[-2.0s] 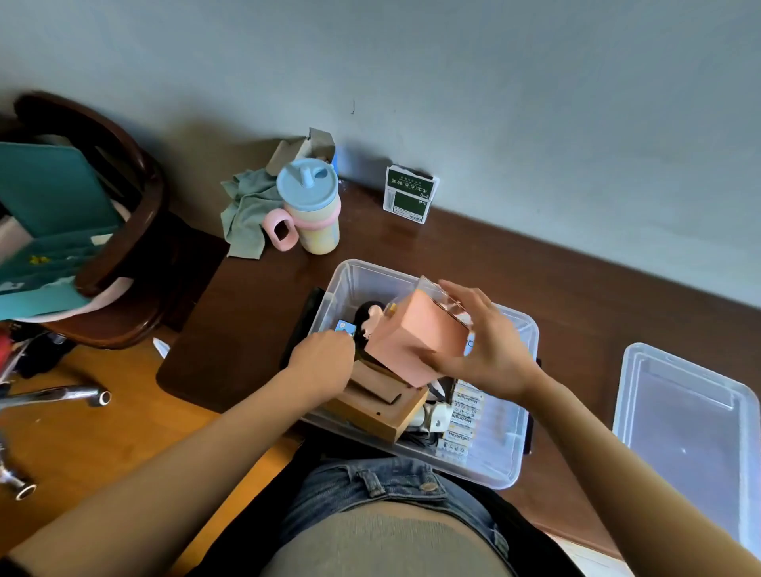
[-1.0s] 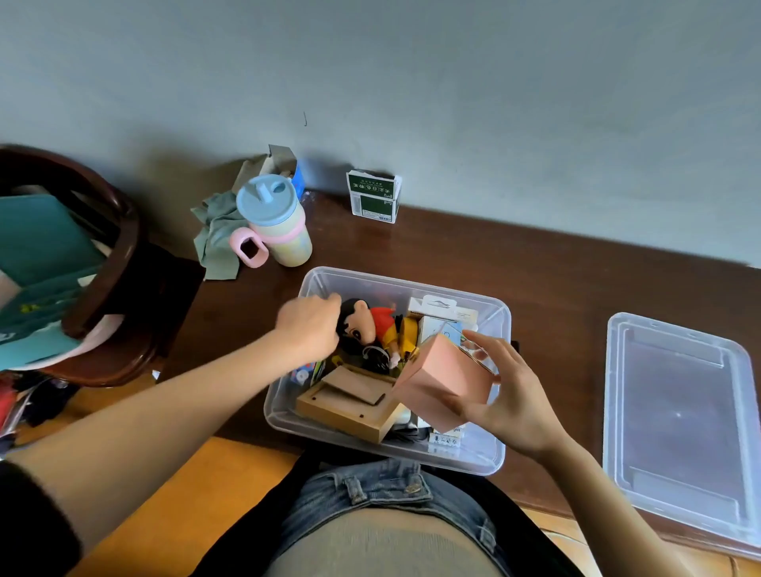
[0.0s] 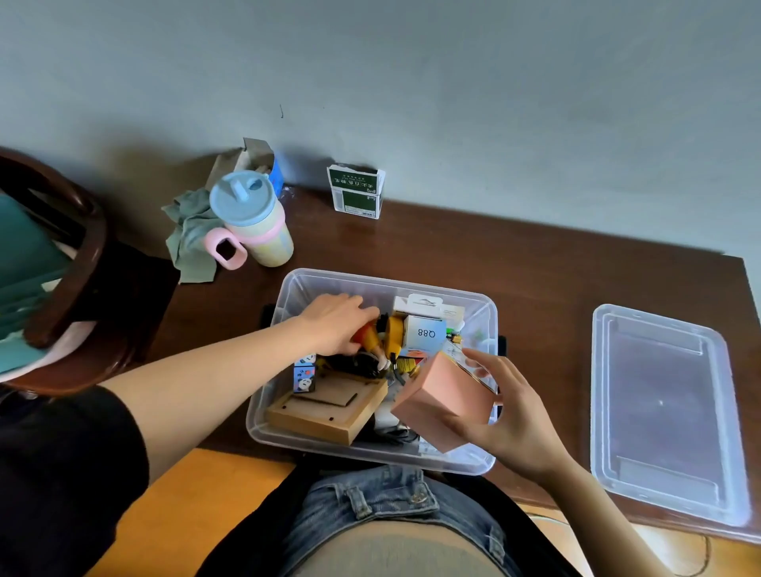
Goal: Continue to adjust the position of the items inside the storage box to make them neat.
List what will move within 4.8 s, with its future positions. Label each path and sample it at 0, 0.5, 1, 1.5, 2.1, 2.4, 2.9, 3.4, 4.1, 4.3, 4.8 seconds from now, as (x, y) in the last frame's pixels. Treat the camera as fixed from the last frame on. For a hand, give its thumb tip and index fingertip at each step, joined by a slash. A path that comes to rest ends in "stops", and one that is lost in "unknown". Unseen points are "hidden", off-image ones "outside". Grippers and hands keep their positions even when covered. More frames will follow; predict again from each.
pink box with clear lid: (445, 400) (445, 398) (447, 395) (444, 398) (439, 411) (426, 397) (436, 403) (446, 417) stops
wooden picture frame: (328, 406) (328, 406) (328, 406) (359, 403) (342, 406) (345, 392) (341, 322) (347, 408) (333, 414) stops
cartoon boy doll in red shirt: (365, 337) (346, 313) (342, 324) (345, 332) (345, 332) (345, 332) (345, 332) (345, 332) hidden hidden hidden
yellow tape measure: (395, 335) (416, 336) (361, 335) stops
left hand: (362, 344)/(375, 314) (359, 319)/(365, 296) (351, 319)/(353, 299) (370, 431)/(378, 393) (335, 433)/(355, 389) (330, 409)/(354, 375) (331, 318)/(330, 297) (345, 428)/(352, 405) (382, 348)/(389, 319) (382, 346)/(388, 313) (367, 354)/(376, 324)
right hand: (446, 420)/(462, 351) (451, 418)/(465, 350) (449, 414)/(467, 348) (438, 430)/(443, 352) (448, 433)/(431, 358) (425, 425)/(441, 353) (441, 432)/(439, 360) (434, 425)/(439, 374) (421, 346)/(440, 317) (418, 343)/(433, 313) (425, 348)/(416, 306)

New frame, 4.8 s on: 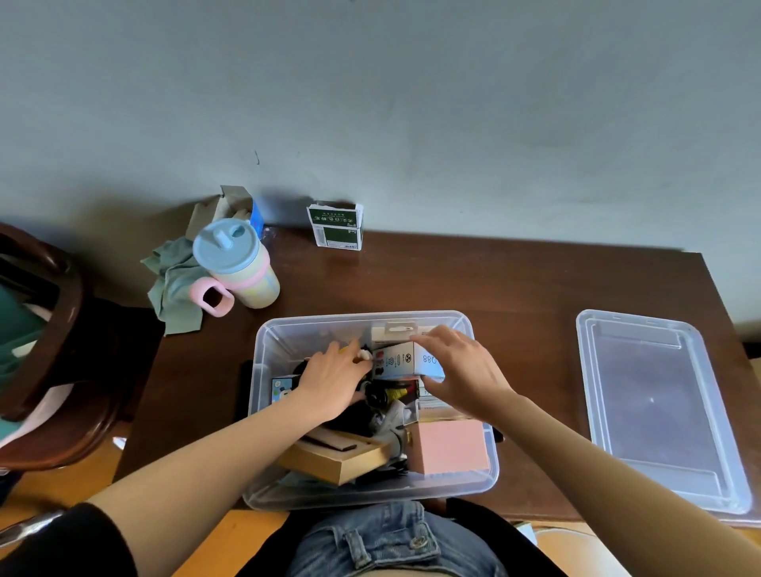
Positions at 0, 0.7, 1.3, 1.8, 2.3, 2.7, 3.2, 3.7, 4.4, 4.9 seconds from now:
pink box with clear lid: (448, 441) (448, 441) (448, 441) (448, 441) (448, 441) (448, 441) (429, 435) (325, 375) (319, 369) (319, 369)
wooden picture frame: (334, 454) (334, 454) (334, 454) (334, 454) (334, 454) (334, 454) (336, 455) (343, 454) (361, 396) (434, 410)
cartoon boy doll in red shirt: hidden hidden (322, 374) (316, 374) (306, 375) (315, 375) (296, 415) (296, 415) hidden hidden
blue and white Q88 box: (407, 360) (389, 360) (408, 362) (408, 363) (400, 361) stops
left hand: (365, 387)/(370, 355) (359, 391)/(367, 363) (391, 398)/(376, 367) (381, 406)/(372, 370) (392, 379)/(367, 370) (394, 365)/(382, 384) (332, 464)/(353, 423) (310, 472)/(345, 440) (346, 408)/(345, 378) (417, 388)/(414, 387)
right hand: (422, 374)/(408, 333) (405, 367)/(381, 334) (410, 373)/(403, 340) (411, 371)/(402, 336) (447, 351)/(436, 346) (428, 425)/(420, 382) (434, 465)/(400, 383) (322, 400)/(329, 310) (432, 353)/(412, 360) (440, 493)/(430, 380)

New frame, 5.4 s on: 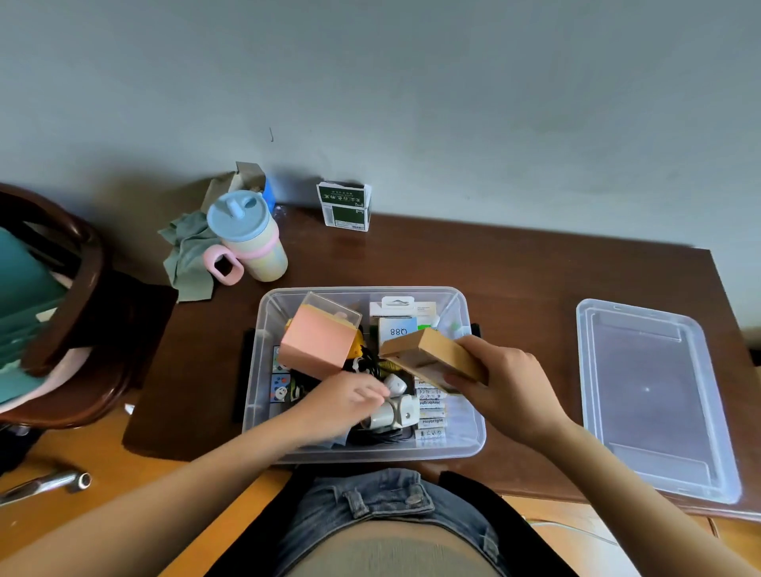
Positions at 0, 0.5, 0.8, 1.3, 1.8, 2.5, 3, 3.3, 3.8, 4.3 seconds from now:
wooden picture frame: (433, 360) (439, 362) (445, 361) (455, 362) (448, 367) (404, 412) (377, 423) (376, 437) (382, 437) (393, 437)
coiled black cable: (380, 435) (380, 435) (382, 421) (353, 376) (353, 367) (346, 364) (341, 370) (338, 376) stops
small white handheld fan: (407, 410) (407, 410) (407, 410) (407, 410) (407, 410) (407, 407) (407, 405) (407, 403) (409, 391) (403, 392)
left hand: (387, 395)/(394, 396) (377, 431)/(396, 390) (378, 403)/(381, 384) (345, 368)/(347, 359) (354, 400)/(366, 407) (383, 384)/(399, 367) (395, 380)/(395, 388) (380, 456)/(396, 418) (385, 441)/(386, 408) (402, 444)/(400, 420)
right hand: (447, 375)/(453, 362) (453, 374)/(467, 368) (460, 375)/(469, 365) (474, 376)/(473, 354) (463, 382)/(464, 364) (428, 418)/(416, 398) (383, 443)/(376, 418) (397, 374)/(418, 384) (397, 354)/(416, 360) (392, 358)/(414, 351)

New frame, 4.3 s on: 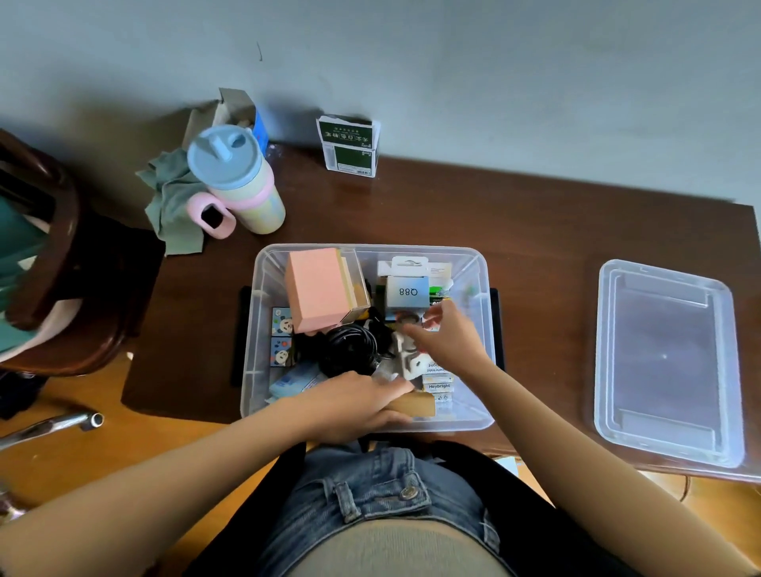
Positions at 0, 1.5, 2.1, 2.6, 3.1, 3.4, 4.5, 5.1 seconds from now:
small white handheld fan: (411, 356) hidden hidden (414, 370) (429, 364) (433, 358) (396, 351) (336, 377)
small white handheld fan: (385, 369) (385, 369) (385, 369) (385, 369) (385, 369) (411, 360) (333, 363) (346, 364)
left hand: (413, 417)/(410, 389) (372, 415)/(381, 397) (371, 415)/(383, 400) (376, 410)/(384, 403) (392, 402)/(403, 400) (406, 345)/(409, 346) (333, 362)/(347, 325) (358, 387)/(345, 353)
right hand: (402, 323)/(425, 316) (397, 366)/(384, 347) (400, 370)/(373, 344) (429, 356)/(400, 333) (429, 365)/(430, 347) (421, 362)/(425, 342) (387, 361)/(391, 343) (424, 339)/(407, 328)

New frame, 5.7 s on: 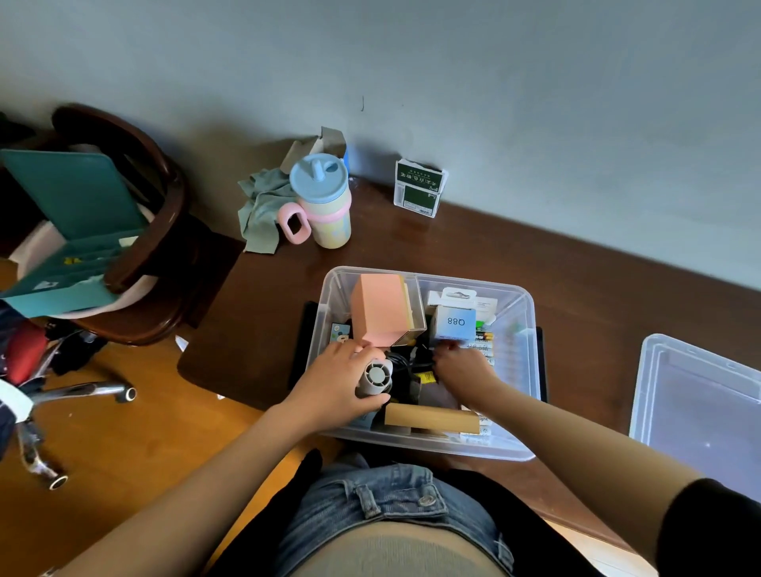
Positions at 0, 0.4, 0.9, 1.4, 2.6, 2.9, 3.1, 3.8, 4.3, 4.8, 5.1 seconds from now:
small white handheld fan: (376, 377) (373, 379) (372, 389) (377, 384) (467, 350) (458, 352) (457, 353) (457, 353) (471, 354) (485, 354) (488, 353)
small yellow and red tool: (427, 377) (435, 379) (353, 311) (343, 313) stops
left hand: (391, 393)/(385, 354) (390, 396)/(389, 353) (387, 406)/(384, 368) (389, 408)/(382, 377) (434, 385)/(428, 397) (428, 383)/(435, 376) (436, 386)/(434, 383) (443, 352)/(444, 342) (455, 355)/(468, 353) (479, 352)/(476, 362) (449, 357)/(456, 371)
right hand: (455, 363)/(442, 358) (435, 386)/(444, 376) (350, 304)/(364, 302) (364, 393)/(386, 386) (454, 352)/(481, 360) (445, 352)/(467, 363) (447, 357)/(468, 363) (459, 378)/(455, 361) (478, 375)/(482, 367) (493, 366)/(490, 353) (483, 383)/(478, 394)

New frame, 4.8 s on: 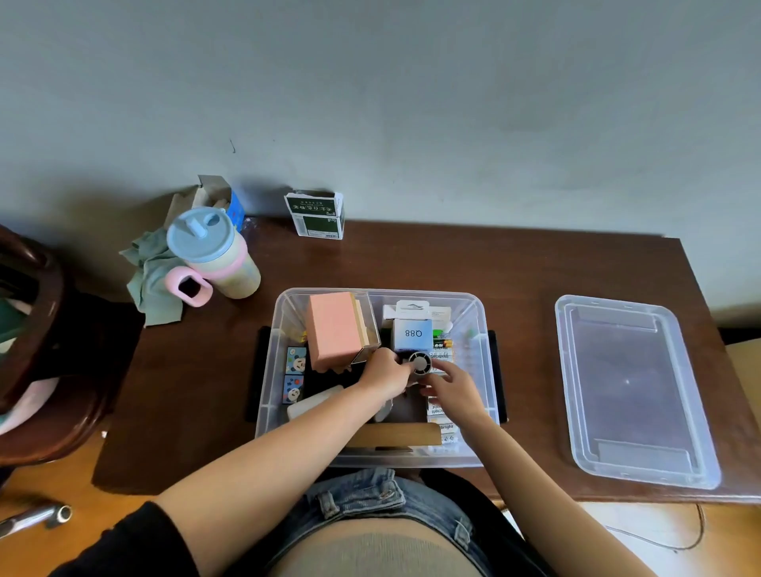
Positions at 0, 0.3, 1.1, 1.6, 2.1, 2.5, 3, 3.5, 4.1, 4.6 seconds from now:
coiled black cable: hidden hidden hidden hidden hidden hidden hidden hidden (375, 387) (332, 397)
small white handheld fan: (314, 402) (320, 404) (334, 408) (425, 390) (439, 394) (439, 391) (423, 390) (422, 392) (419, 399) (419, 399)
round yellow-lidded tin: hidden hidden hidden (411, 411) (407, 405) (401, 407) (394, 409) (389, 408) stops
left hand: (412, 364)/(412, 374) (378, 385)/(389, 396) (340, 422)/(328, 403) (407, 397)/(413, 370) (407, 381)/(406, 382) (397, 399)/(410, 402) (394, 403)/(406, 399) (409, 407)/(393, 415) (381, 394)/(396, 379) (309, 357)/(311, 339)
right hand: (429, 374)/(425, 360) (421, 395)/(421, 406) (345, 409)/(348, 387) (423, 385)/(442, 387) (435, 382)/(460, 394) (436, 380)/(460, 392) (420, 385)/(439, 393) (408, 408)/(437, 413) (424, 372)/(440, 360) (365, 324)/(376, 349)

